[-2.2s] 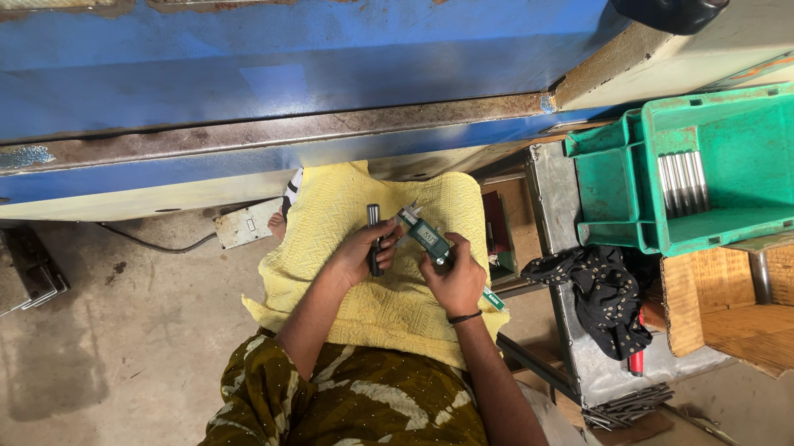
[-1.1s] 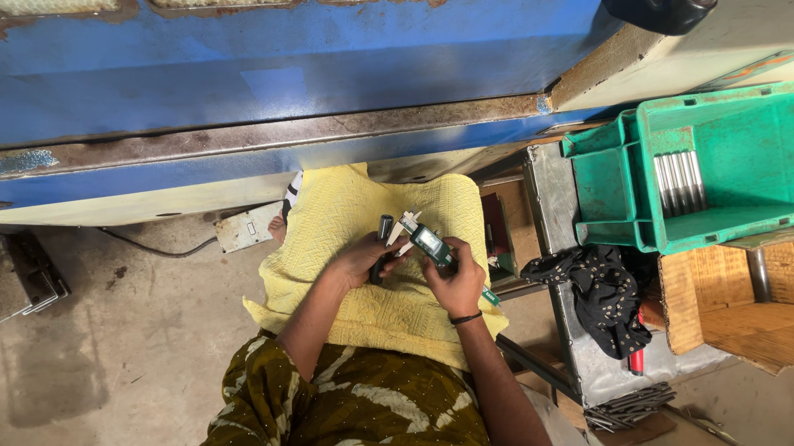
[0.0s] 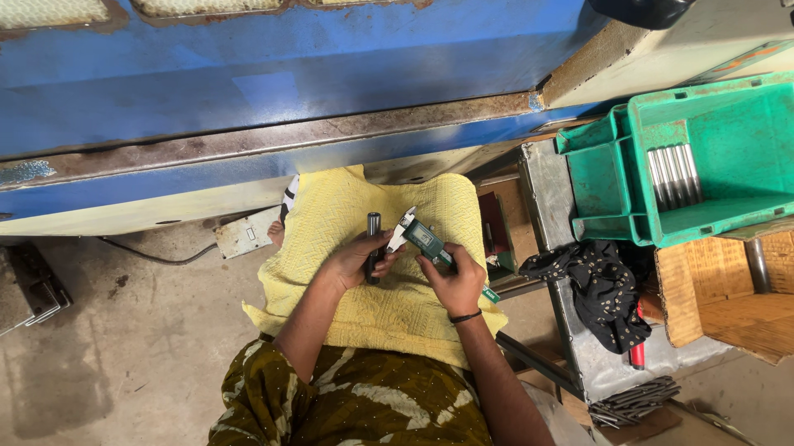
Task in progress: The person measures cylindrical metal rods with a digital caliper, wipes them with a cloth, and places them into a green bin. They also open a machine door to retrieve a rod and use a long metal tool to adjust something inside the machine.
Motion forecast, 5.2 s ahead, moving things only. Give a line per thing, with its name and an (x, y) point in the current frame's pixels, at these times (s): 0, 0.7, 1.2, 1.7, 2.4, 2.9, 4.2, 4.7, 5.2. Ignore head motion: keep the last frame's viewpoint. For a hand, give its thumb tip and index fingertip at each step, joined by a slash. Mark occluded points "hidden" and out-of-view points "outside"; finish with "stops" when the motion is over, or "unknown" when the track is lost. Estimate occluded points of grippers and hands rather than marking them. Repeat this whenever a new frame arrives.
shiny hollow metal rod: (373, 248) (383, 231) (388, 221) (387, 214) (392, 213) (381, 213) (378, 215) (381, 214) (386, 217)
green digital caliper: (432, 247) (438, 241) (455, 245) (430, 275) (432, 275) (429, 272) (432, 270) (426, 269) (419, 272)
left hand: (389, 232)/(400, 249) (381, 224)/(394, 217) (391, 228)/(396, 212) (389, 225)/(400, 213) (382, 213)/(402, 215) (382, 223)/(395, 231) (392, 218)/(393, 238) (384, 222)/(360, 197) (385, 217)/(396, 210)
right hand: (420, 258)/(444, 248) (425, 250)/(447, 244) (443, 256)/(459, 247) (425, 284)/(443, 276) (422, 283)/(442, 274) (418, 284)/(443, 273) (423, 279)/(444, 271) (417, 282)/(439, 270) (408, 289)/(427, 267)

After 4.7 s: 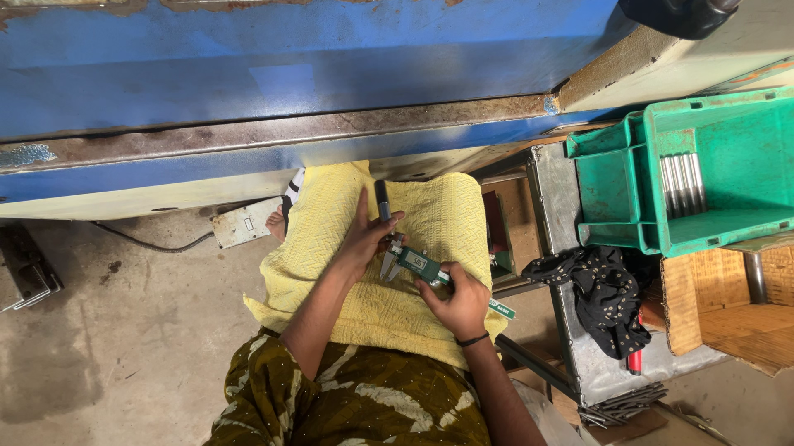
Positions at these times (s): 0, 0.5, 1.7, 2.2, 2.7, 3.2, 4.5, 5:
shiny hollow metal rod: (385, 213) (389, 216) (399, 216) (401, 215) stops
left hand: (388, 221)/(364, 195) (389, 216)/(400, 210) (393, 217)/(403, 208) (392, 217)/(404, 205) (396, 216)/(404, 205) (393, 214)/(408, 212) stops

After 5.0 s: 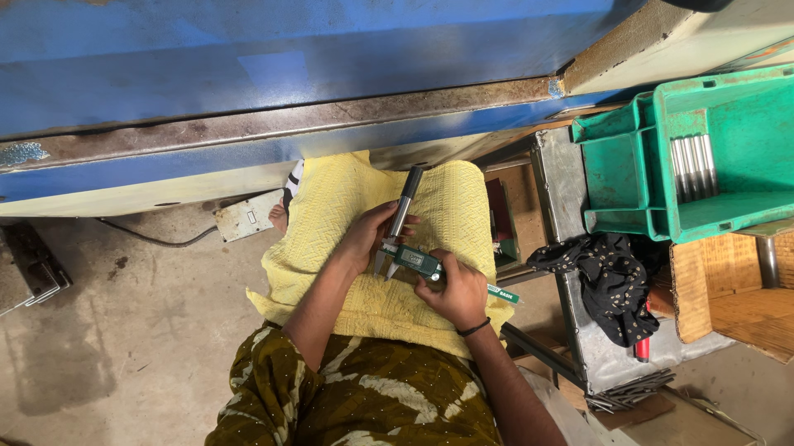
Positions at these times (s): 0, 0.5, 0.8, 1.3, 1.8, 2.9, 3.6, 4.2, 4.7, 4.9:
shiny hollow metal rod: (404, 202) (405, 201) (407, 199) (409, 198) (406, 200) (382, 212) (392, 221) stops
green digital caliper: (427, 265) (427, 264) (427, 263) (427, 264) (427, 263) (462, 235) (441, 239) (436, 237) stops
left hand: (392, 203)/(409, 206) (403, 209)/(410, 203) (393, 206)/(408, 201) (404, 212)/(407, 197) (395, 206)/(408, 201) (378, 206)/(389, 220) (386, 212)/(393, 227) (383, 212)/(396, 226) (380, 212)/(395, 225) (378, 210)/(386, 227)
right hand: (422, 275)/(434, 255) (422, 274)/(435, 254) (422, 275)/(435, 253) (421, 274)/(434, 253) (421, 274)/(434, 254) (445, 246)/(472, 230) (429, 247)/(458, 225) (429, 253)/(448, 226) (427, 250)/(443, 226) (425, 252)/(441, 226)

